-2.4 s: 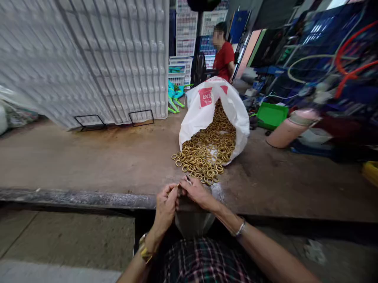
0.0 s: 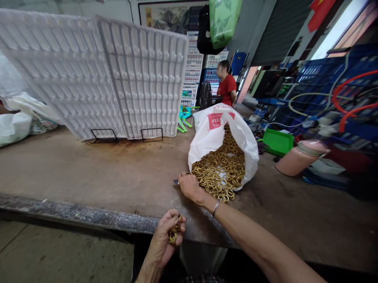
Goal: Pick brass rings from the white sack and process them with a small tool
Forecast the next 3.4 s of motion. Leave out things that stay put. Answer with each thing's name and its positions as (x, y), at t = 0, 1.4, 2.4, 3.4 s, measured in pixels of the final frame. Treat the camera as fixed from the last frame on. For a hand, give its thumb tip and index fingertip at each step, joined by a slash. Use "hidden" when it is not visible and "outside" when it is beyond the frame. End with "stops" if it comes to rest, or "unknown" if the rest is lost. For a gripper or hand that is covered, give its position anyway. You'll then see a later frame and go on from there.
small metal knife: (177, 182) (206, 209) (201, 210) (202, 210)
handful of brass rings: (174, 233) (194, 217) (190, 225) (190, 230)
left hand: (179, 216)/(176, 215) (197, 212)/(195, 218) (193, 216)/(192, 217) (194, 217)/(193, 219)
right hand: (182, 179)/(180, 179) (199, 208)/(194, 208) (193, 209)/(194, 215) (194, 207)/(191, 213)

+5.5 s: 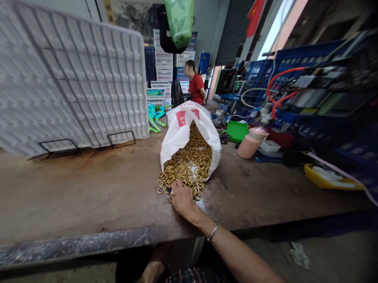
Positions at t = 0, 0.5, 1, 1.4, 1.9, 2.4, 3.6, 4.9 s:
small metal knife: (169, 190) (171, 189) (180, 198) (175, 211) (173, 209) (173, 211) (165, 220) (155, 191)
handful of brass rings: hidden hidden (170, 199) (164, 214) (161, 215) (164, 216) (160, 216) (142, 237)
right hand: (173, 193)/(172, 188) (175, 193)/(170, 188) (174, 197)/(170, 198) (167, 210)/(163, 212) (165, 209)/(165, 217) (166, 211)/(167, 220) (169, 222)/(163, 220) (162, 192)/(158, 188)

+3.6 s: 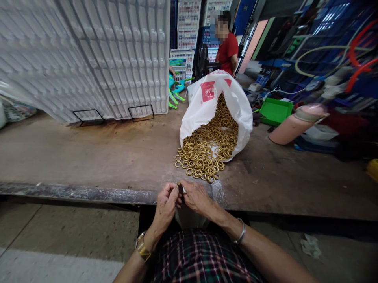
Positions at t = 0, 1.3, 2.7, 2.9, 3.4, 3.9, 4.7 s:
small metal knife: (181, 189) (173, 164) (188, 175) (186, 176) (184, 178) (184, 178) (180, 186)
handful of brass rings: (178, 186) (162, 199) hidden hidden hidden hidden hidden
left hand: (179, 186)/(180, 192) (165, 184)/(163, 193) (176, 179)/(177, 181) (177, 180)/(178, 184) (175, 182)/(176, 188) stops
right hand: (186, 192)/(180, 189) (180, 165)/(176, 162) (180, 174)/(181, 183) (178, 176)/(180, 186) (177, 178)/(177, 184) (177, 177)/(176, 183) (182, 188)/(178, 189)

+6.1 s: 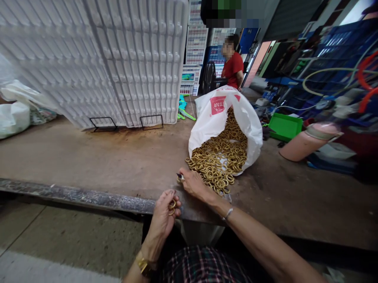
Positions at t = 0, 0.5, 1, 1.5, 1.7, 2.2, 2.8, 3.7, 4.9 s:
small metal knife: (180, 176) (196, 192) (200, 191) (200, 193) (200, 193) (191, 201) (188, 204) (200, 185) (197, 191)
handful of brass rings: (172, 207) hidden hidden hidden (186, 215) hidden hidden (182, 210) hidden
brass ring: (179, 180) (188, 194) (194, 194) (193, 197) (192, 197) (190, 197) (189, 199) hidden hidden
brass ring: hidden hidden hidden hidden hidden hidden hidden (194, 186) (187, 195)
left hand: (174, 191)/(173, 194) (188, 196)/(189, 201) (192, 195)/(192, 201) (191, 197)/(191, 204) (190, 198)/(191, 204) (187, 198)/(188, 205) (187, 200)/(188, 208) (186, 196)/(184, 197) (188, 196)/(187, 202)
right hand: (183, 178)/(180, 175) (189, 191)/(188, 195) (192, 191)/(193, 198) (193, 193)/(192, 199) (192, 193)/(190, 198) (193, 204)/(189, 204) (194, 201)/(190, 199) (199, 187)/(195, 184) (189, 190)/(188, 195)

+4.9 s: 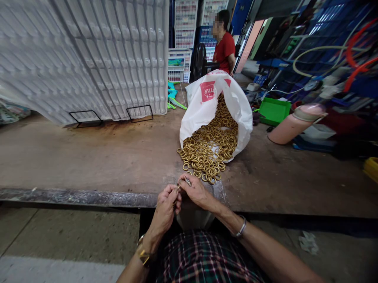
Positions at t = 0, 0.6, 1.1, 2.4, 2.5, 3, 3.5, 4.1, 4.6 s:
small metal knife: (188, 182) (182, 192) (181, 192) (186, 183) (186, 186) (189, 184) (188, 183) (187, 182) (185, 180)
right hand: (180, 181)/(180, 186) (185, 192)/(181, 191) (187, 190)/(182, 187) (188, 184)/(185, 181) (186, 186)/(183, 184) (183, 183)/(181, 185) (180, 182)/(183, 190) (179, 182)/(182, 191) (177, 181)/(178, 189)

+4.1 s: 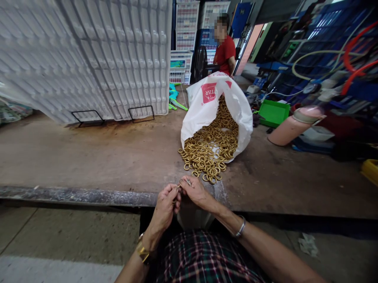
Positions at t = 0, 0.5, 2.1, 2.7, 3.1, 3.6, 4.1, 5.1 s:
small metal knife: (188, 182) (186, 180) (183, 170) (195, 169) (198, 174) (196, 173) (192, 178) (190, 179)
handful of brass rings: hidden (171, 202) (168, 197) (174, 191) (180, 190) hidden hidden hidden
brass ring: hidden hidden hidden (185, 171) (185, 176) (184, 179) (184, 182) (182, 182)
left hand: (179, 186)/(179, 192) (174, 186)/(177, 191) (171, 185)/(172, 189) (178, 179)/(176, 180) (184, 176)/(182, 178) (183, 179)/(181, 184) (185, 182)/(184, 185) (183, 183)/(182, 189)
right hand: (181, 181)/(183, 190) (178, 180)/(180, 188) (191, 170)/(187, 168) (186, 169)/(188, 172) (189, 174)/(190, 175) (188, 174)/(189, 178) (185, 177)/(186, 184) (183, 178)/(185, 186)

